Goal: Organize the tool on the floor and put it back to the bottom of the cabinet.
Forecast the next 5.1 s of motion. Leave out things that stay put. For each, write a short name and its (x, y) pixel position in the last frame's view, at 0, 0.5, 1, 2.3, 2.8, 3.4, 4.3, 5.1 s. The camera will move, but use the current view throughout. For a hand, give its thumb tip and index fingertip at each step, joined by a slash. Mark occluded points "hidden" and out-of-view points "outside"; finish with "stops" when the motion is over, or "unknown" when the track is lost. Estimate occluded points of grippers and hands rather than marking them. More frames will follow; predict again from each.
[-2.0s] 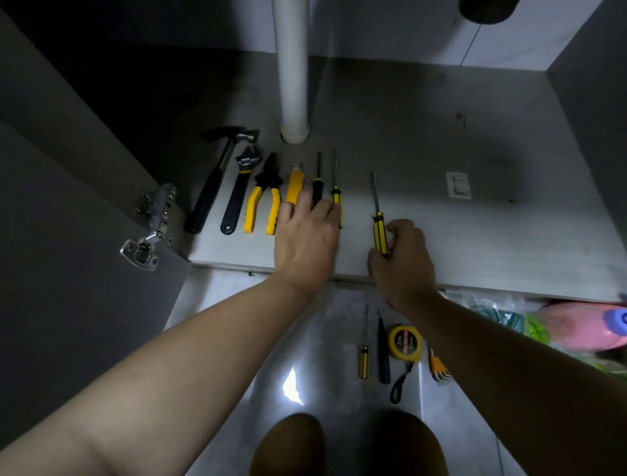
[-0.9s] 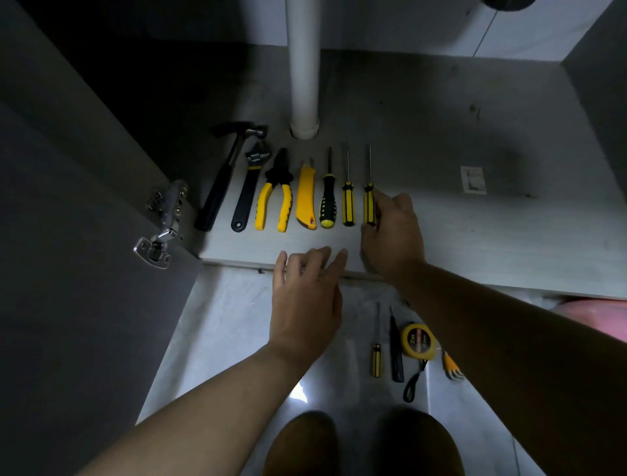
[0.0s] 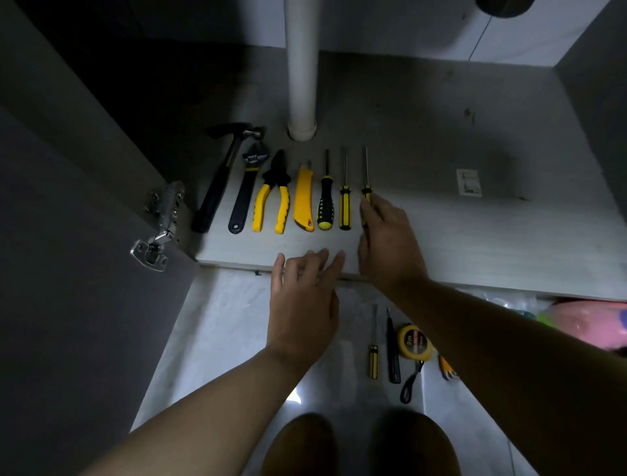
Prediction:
small yellow and black screwdriver: (373, 349) (373, 349) (375, 349) (397, 211) (385, 199) (388, 193) (384, 201) (384, 201)
black tweezers: (393, 349) (393, 349) (393, 349) (452, 236) (440, 229) (440, 230) (411, 205) (402, 198)
left hand: (327, 288)/(336, 252) (331, 296)/(336, 256) (369, 383)/(384, 341) (404, 234)/(405, 199) (390, 222)/(393, 191) (407, 244)/(400, 200) (379, 292)/(381, 252) (379, 311)/(379, 254)
right hand: (368, 235)/(369, 196) (388, 250)/(386, 211) (412, 383)/(401, 363) (441, 268)/(441, 251) (442, 258)/(432, 239) (435, 262)/(432, 240) (409, 251)/(416, 212) (436, 267)/(437, 232)

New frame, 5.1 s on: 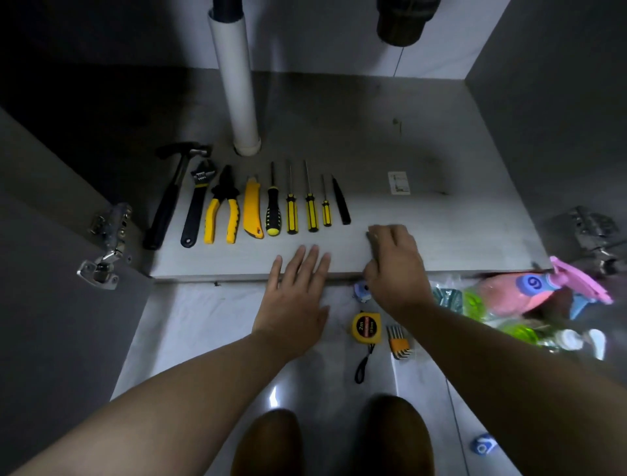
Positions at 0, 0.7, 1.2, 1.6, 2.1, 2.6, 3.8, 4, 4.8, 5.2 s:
yellow tape measure: (366, 327) (371, 326) (327, 346) (311, 317) (283, 201) (295, 199) (324, 160) (328, 155) stops
hex key set in orange holder: (399, 343) (400, 339) (373, 353) (367, 368) (379, 206) (365, 160) hidden hidden (366, 161) (366, 161)
left hand: (329, 304)/(323, 253) (343, 355)/(384, 322) (331, 359)/(336, 325) (323, 339)/(327, 306) (291, 213)/(279, 187) (293, 204)/(286, 190) (282, 189)/(286, 181) (282, 190)/(289, 183) (366, 305)/(377, 296) (361, 310)/(382, 278)
right hand: (372, 259)/(370, 228) (397, 374)/(387, 333) (375, 363)/(372, 335) (368, 365)/(366, 351) (389, 209)/(383, 207) (364, 166)/(378, 154) unknown

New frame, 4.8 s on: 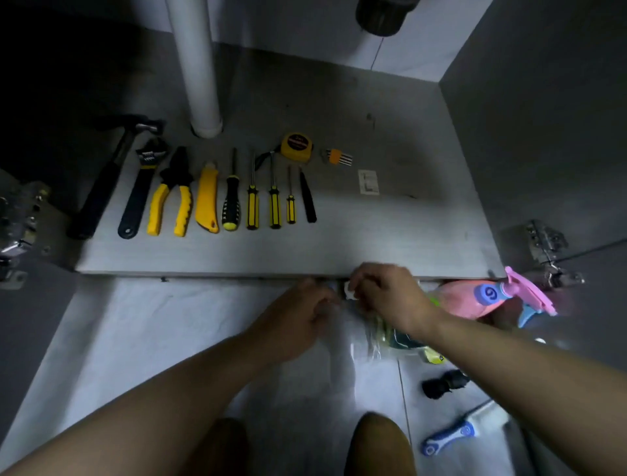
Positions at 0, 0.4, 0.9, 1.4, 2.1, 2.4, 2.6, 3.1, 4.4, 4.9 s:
small blue plastic fitting: hidden hidden (304, 315) (318, 333) (293, 241) (290, 232) (301, 235) (350, 216) (335, 212) (335, 212)
small white plastic fitting: (350, 290) (351, 288) (333, 306) (348, 328) (338, 189) (337, 178) stops
left hand: (325, 311)/(337, 302) (321, 314)/(344, 281) (297, 315)/(307, 305) (322, 323)/(309, 327) (291, 249)/(291, 230) (287, 240)/(283, 220) (302, 245)/(296, 222) (311, 216)/(310, 188) (323, 224)/(330, 203) (466, 384)/(467, 367)
right hand: (366, 285)/(352, 293) (350, 323)/(344, 286) (346, 312)/(336, 297) (362, 321)/(350, 317) (346, 182)/(340, 190) (342, 176)/(344, 167) (328, 204)/(316, 200) (355, 213)/(352, 211) (396, 244)/(385, 235) (484, 457)/(481, 444)

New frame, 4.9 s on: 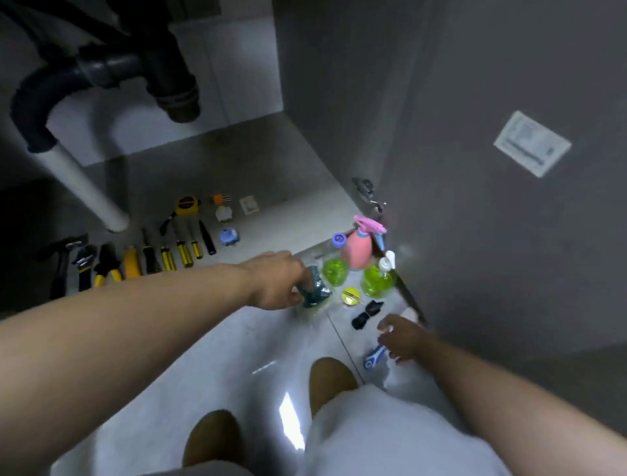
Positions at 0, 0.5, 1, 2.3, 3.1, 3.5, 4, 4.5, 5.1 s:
blue and white brush: (384, 346) (398, 340) (385, 338) (237, 217) stops
black bundled bag: (366, 314) (366, 314) (366, 314) (366, 314) (369, 316) (343, 291) (300, 255) (288, 244) (274, 228)
tape roll with yellow label: (351, 296) (351, 296) (351, 296) (351, 296) (351, 296) (351, 296) (351, 296) (350, 300) (358, 325)
left hand: (307, 297)/(315, 288) (323, 324)/(333, 320) (269, 289)/(276, 285) (219, 254)/(219, 260) (280, 291)/(281, 295) (303, 288)/(312, 262) (290, 257)/(296, 253) (283, 240)/(286, 244) (265, 227)/(271, 227)
right hand: (385, 345)/(381, 337) (377, 361)/(383, 354) (383, 373)/(388, 362) (255, 240)/(259, 227) (361, 325)/(365, 326) (349, 300)/(353, 290) (335, 303)/(340, 293) (354, 315)/(346, 288) (353, 335)/(359, 320)

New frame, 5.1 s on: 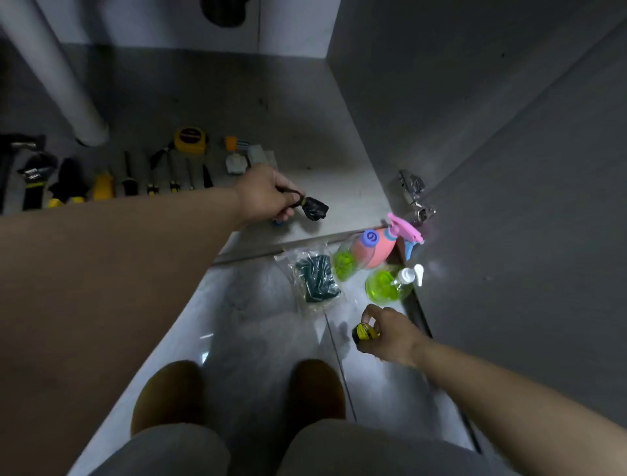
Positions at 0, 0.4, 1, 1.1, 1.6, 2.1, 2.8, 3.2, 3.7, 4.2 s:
black bundled bag: (305, 203) (255, 135) (216, 141) (218, 138) (257, 151) (279, 155) (290, 167) (277, 168) (277, 161) (277, 161)
tape roll with yellow label: (364, 334) (331, 216) (289, 180) (287, 187) (288, 199) (288, 199) (288, 199) (288, 199) (288, 199) hidden
left hand: (293, 198)/(299, 200) (252, 145)/(249, 145) (217, 153)/(212, 158) (216, 149)/(210, 152) (247, 159)/(246, 152) (241, 161)/(249, 152) (227, 166)/(233, 166) (231, 169)/(237, 166) (259, 172)/(270, 173) (357, 243)/(363, 241)
right hand: (358, 345)/(366, 328) (323, 229)/(325, 208) (288, 191)/(288, 169) (283, 201)/(286, 180) (290, 167)/(282, 131) (294, 160)/(292, 155) (302, 173)/(310, 166) (277, 174)/(288, 178) (329, 169)/(326, 176) (414, 286)/(419, 263)

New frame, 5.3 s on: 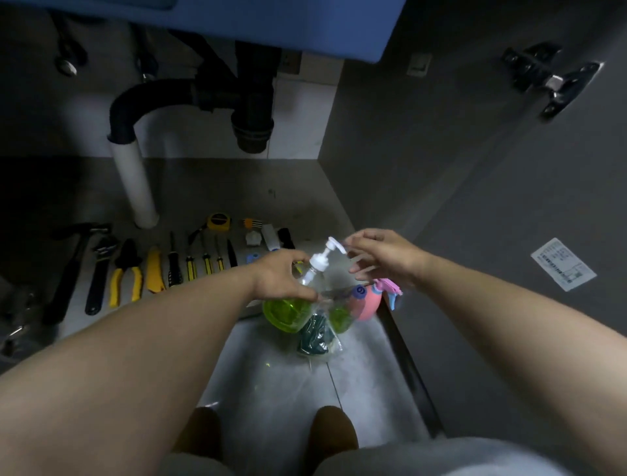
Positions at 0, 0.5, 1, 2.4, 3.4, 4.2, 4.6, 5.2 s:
pump bottle of green soap: (296, 297) (297, 271) (283, 264) (298, 254) (313, 222) stops
clear bottle with blue cap: (346, 309) (339, 308) (354, 253) (346, 211) stops
pink spray bottle: (368, 301) (368, 301) (368, 301) (368, 301) (368, 301) (363, 302) (365, 308) (357, 255)
left hand: (319, 298)/(315, 270) (323, 256)/(304, 235) (307, 247)/(282, 223) (317, 240)/(302, 221) (287, 233)/(290, 227) (309, 240)/(317, 238) (318, 251)/(326, 251) (301, 247)/(308, 248)
right hand: (347, 245)/(345, 248) (344, 295)/(340, 293) (366, 221)/(371, 223) (350, 184)/(348, 179) (320, 193)/(320, 193) (372, 273)/(375, 269) (371, 279)/(385, 281) (374, 223)/(383, 223)

